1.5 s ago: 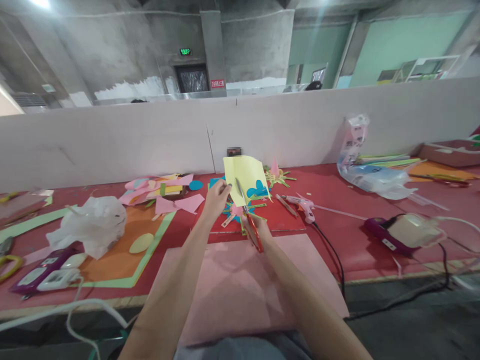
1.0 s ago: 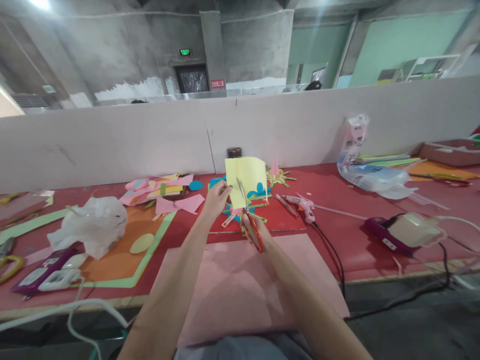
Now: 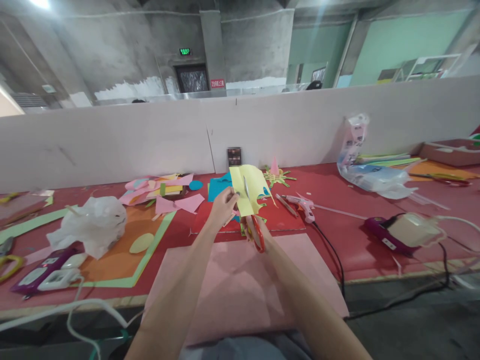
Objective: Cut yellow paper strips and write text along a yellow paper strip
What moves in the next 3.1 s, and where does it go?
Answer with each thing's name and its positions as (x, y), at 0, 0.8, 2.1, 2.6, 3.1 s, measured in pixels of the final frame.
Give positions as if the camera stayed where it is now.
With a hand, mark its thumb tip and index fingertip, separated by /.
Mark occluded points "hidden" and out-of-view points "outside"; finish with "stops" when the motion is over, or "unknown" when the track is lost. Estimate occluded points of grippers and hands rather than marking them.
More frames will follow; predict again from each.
left hand: (238, 194)/(235, 200) (235, 187)/(234, 192) stops

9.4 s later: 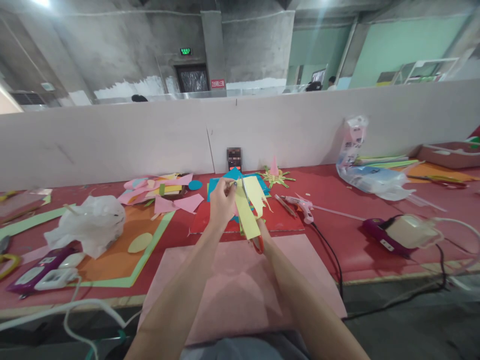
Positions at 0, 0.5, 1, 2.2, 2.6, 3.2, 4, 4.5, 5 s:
scissors with red and yellow handles: hidden (252, 213) (248, 219) (196, 202) (193, 211) (191, 215) (188, 218) stops
yellow paper sheet with cutouts: (255, 192) (269, 211) (269, 211) (269, 211) (266, 211) (267, 210) (276, 211) (275, 168) (302, 187)
yellow paper strip: (246, 212) (243, 212) (225, 234) (219, 243) stops
pen: (285, 206) (285, 206) (285, 206) (285, 206) (285, 206) (285, 206) (285, 206) (274, 208) (263, 211)
left hand: (235, 183)/(236, 184) (233, 185)/(234, 185) (223, 209)/(224, 207) (189, 207)/(195, 208) (189, 213)/(192, 212) (190, 213)/(187, 205) (219, 214)/(225, 210) (220, 216)/(226, 211) (214, 216)/(220, 212)

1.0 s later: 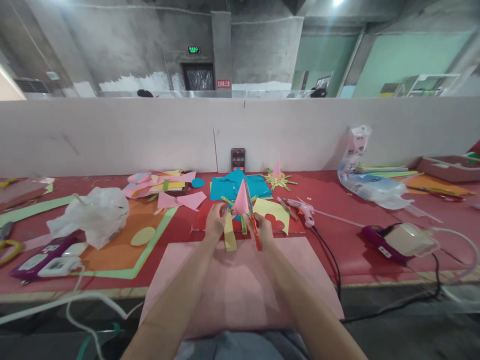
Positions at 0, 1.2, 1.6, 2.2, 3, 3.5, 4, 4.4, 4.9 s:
scissors with red and yellow handles: (252, 218) (197, 198) (195, 210) (192, 214) (188, 219) stops
yellow paper sheet with cutouts: (273, 212) (273, 212) (269, 212) (268, 211) (277, 213) (279, 170) (303, 190) stops
pen: (287, 208) (287, 208) (287, 208) (287, 208) (287, 208) (275, 210) (264, 211) (256, 213) (249, 217)
left hand: (225, 208)/(226, 206) (192, 204)/(198, 205) (191, 210)/(194, 209) (192, 210)/(189, 202) (221, 213)/(227, 208) (222, 214)/(228, 209) (216, 214)/(222, 211) (222, 214)/(221, 214) (221, 217)/(223, 213)
right hand: (242, 218)/(252, 225) (264, 214)/(259, 210) (268, 217)/(263, 211) (261, 220)/(261, 215) (265, 213)/(267, 204) (280, 182)/(281, 171) unknown

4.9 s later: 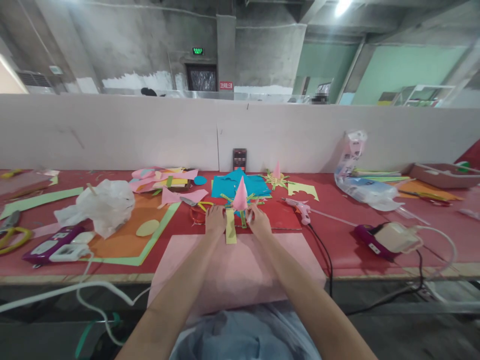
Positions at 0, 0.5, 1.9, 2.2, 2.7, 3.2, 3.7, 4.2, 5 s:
yellow paper strip: (230, 226) (230, 226) (230, 226) (230, 226) (230, 226) (233, 232) (232, 232) (232, 230) (228, 212)
left hand: (224, 212)/(225, 209) (225, 210)/(227, 207) (235, 215)/(232, 208) (237, 217)/(231, 210) (237, 217)/(231, 215) (227, 214)/(227, 216) (229, 214)/(229, 211) (231, 217)/(227, 215) (225, 202)/(225, 202)
right hand: (248, 211)/(247, 212) (245, 212)/(244, 211) (242, 212)/(248, 202) (242, 213)/(248, 204) (242, 217)/(247, 207) (250, 212)/(247, 207) (248, 209)/(252, 200) (254, 215)/(252, 205) (240, 216)/(245, 214)

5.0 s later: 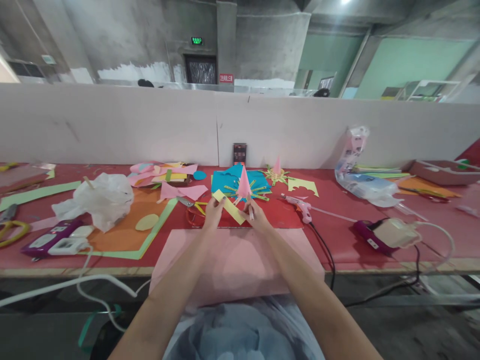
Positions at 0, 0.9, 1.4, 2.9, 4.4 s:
left hand: (225, 197)/(225, 198) (232, 200)/(232, 213) (238, 204)/(237, 216) (224, 196)/(225, 199) (230, 201)/(227, 206)
right hand: (240, 211)/(244, 210) (242, 209)/(246, 205) (242, 208)/(245, 208) (248, 203)/(250, 207) (249, 202)/(253, 206)

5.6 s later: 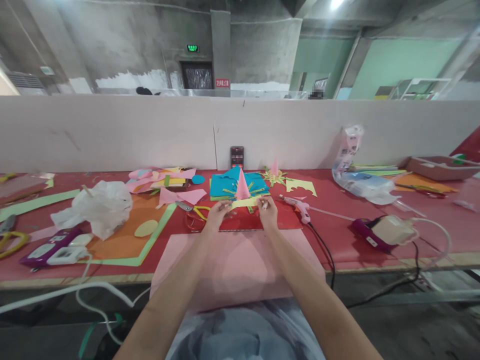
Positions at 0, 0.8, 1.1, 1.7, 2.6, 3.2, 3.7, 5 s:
yellow paper strip: (245, 202) (247, 208) (246, 211) (250, 212) (247, 215) (251, 214) stops
pen: (264, 205) (266, 205) (265, 205) (263, 207) (265, 210) (253, 203) (251, 204) (250, 206)
left hand: (232, 205)/(230, 203) (234, 209)/(233, 206) (232, 210)/(233, 208) (243, 219)/(247, 217) (237, 220)/(237, 216) (241, 226)/(247, 221) (244, 239)/(244, 227) (244, 237)/(237, 221)
right hand: (258, 200)/(260, 201) (262, 203)/(262, 202) (262, 206)/(261, 203) (263, 211)/(259, 206) (257, 202)/(257, 204) (245, 200)/(243, 205) (240, 200)/(240, 212) (238, 203)/(240, 210)

